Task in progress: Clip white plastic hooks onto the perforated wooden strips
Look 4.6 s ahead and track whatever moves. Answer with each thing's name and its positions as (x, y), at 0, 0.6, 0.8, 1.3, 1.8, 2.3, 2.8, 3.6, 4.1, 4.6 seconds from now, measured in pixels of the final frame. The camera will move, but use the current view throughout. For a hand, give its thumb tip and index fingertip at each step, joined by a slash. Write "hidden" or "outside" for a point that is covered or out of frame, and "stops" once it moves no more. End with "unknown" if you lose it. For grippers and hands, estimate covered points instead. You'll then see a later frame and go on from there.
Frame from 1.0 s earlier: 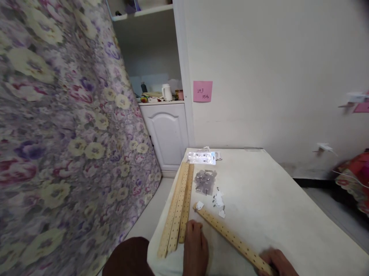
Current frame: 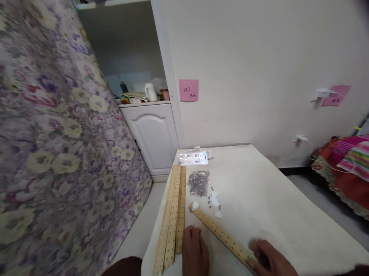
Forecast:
white plastic hook: (219, 214) (218, 213) (217, 213) (220, 223) (221, 244) (211, 228) (208, 219) stops
left hand: (200, 240)/(203, 233) (199, 241)/(202, 231) (200, 241)/(202, 231) (212, 233)/(210, 225) (218, 240)/(214, 237) (209, 231)/(206, 235) (206, 223)/(206, 226) (205, 223)/(207, 223) stops
right hand: (251, 254)/(253, 254) (222, 208)/(221, 207) (222, 208)/(221, 208) (220, 215)/(219, 216) (216, 235)/(211, 241) (216, 234)/(212, 225) (214, 218)/(206, 214) stops

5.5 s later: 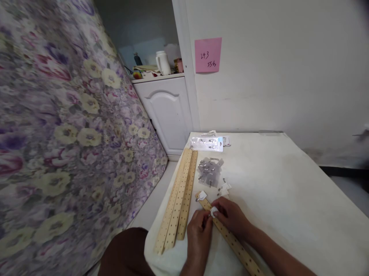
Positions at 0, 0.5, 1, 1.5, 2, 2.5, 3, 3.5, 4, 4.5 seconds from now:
white plastic hook: (214, 212) (214, 211) (214, 211) (214, 212) (214, 210) (215, 211) (210, 202) stops
left hand: (211, 216)/(214, 217) (212, 216)/(214, 215) (212, 217)/(214, 216) (212, 215)/(215, 216) (212, 217)/(214, 217) (213, 219)/(210, 212) (209, 229)/(206, 218) stops
right hand: (217, 214)/(213, 209) (218, 212)/(213, 208) (218, 212)/(213, 209) (215, 212)/(214, 210) (215, 211)/(212, 207) (256, 247)/(255, 246) outside/(260, 273) (254, 274)/(252, 263) (246, 255)/(246, 248) (227, 198)/(230, 200)

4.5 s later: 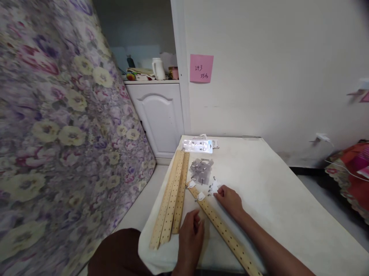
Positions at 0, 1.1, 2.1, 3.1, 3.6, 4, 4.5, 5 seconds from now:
white plastic hook: (215, 190) (215, 213) stops
left hand: (202, 221)/(200, 212) (212, 223)/(213, 218) (209, 219)/(211, 216) (209, 219)/(212, 216) (208, 219)/(212, 216) (208, 219)/(211, 215) (209, 219)/(211, 218) (209, 219)/(211, 219)
right hand: (216, 194)/(219, 196) (217, 214)/(215, 209) (215, 212)/(212, 207) (215, 212)/(212, 205) (212, 212)/(211, 206) (212, 212)/(212, 206) (214, 210)/(213, 208) (215, 209)/(213, 207)

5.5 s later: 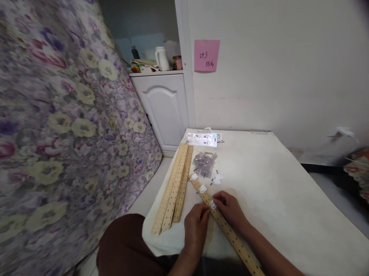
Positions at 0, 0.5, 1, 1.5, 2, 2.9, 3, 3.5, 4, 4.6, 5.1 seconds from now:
white plastic hook: hidden hidden hidden (217, 181) (216, 180) (221, 183) (224, 189) (228, 223) stops
left hand: (209, 210)/(211, 211) (208, 210)/(210, 211) (208, 210)/(210, 211) (208, 211)/(210, 210) (210, 211)/(208, 204) (210, 211)/(206, 202) (209, 210)/(205, 202) (219, 232)/(220, 225) (222, 235)/(227, 232) stops
right hand: (216, 201)/(214, 200) (212, 202)/(213, 198) (212, 203)/(213, 199) (217, 197)/(215, 198) (217, 184)/(217, 178) (223, 183)/(223, 182) (227, 187)/(226, 186) (232, 223)/(230, 220) (232, 222)/(228, 219) (232, 223)/(228, 220) (233, 222)/(229, 216)

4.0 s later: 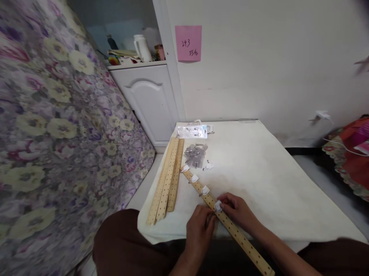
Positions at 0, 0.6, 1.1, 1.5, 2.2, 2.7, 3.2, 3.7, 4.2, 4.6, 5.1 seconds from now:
white plastic hook: (208, 166) (208, 166) (208, 166) (208, 166) (207, 165) (233, 206) (240, 227) (239, 225) stops
left hand: (213, 218)/(217, 215) (212, 216)/(217, 216) (212, 218)/(216, 216) (205, 211)/(209, 212) (203, 210)/(207, 212) (205, 213)/(208, 212) (232, 246)/(236, 246) (240, 248)/(244, 244) stops
right hand: (221, 205)/(218, 203) (222, 206)/(218, 204) (222, 205)/(218, 200) (224, 181)/(222, 181) (209, 168)/(208, 164) (235, 209)/(235, 204) (243, 233)/(239, 223) stops

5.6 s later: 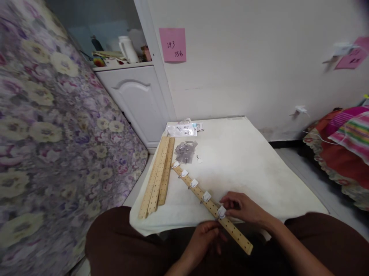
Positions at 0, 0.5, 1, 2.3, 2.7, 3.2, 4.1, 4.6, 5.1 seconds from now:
white plastic hook: (199, 159) (199, 159) (198, 161) (238, 227) (239, 230) stops
left hand: (221, 229)/(227, 229) (198, 213)/(199, 219) (192, 212)/(194, 215) (236, 251)/(242, 243) (236, 248)/(242, 242) (234, 244)/(241, 240) (234, 242)/(241, 239) (232, 234)/(238, 237) (230, 231)/(236, 237)
right hand: (227, 212)/(221, 205) (219, 180)/(218, 179) (199, 164)/(201, 161) (244, 232)/(235, 222) (245, 233)/(236, 225) (246, 235)/(237, 227) (245, 231)/(235, 223) (250, 236)/(249, 240) (242, 238)/(247, 246)

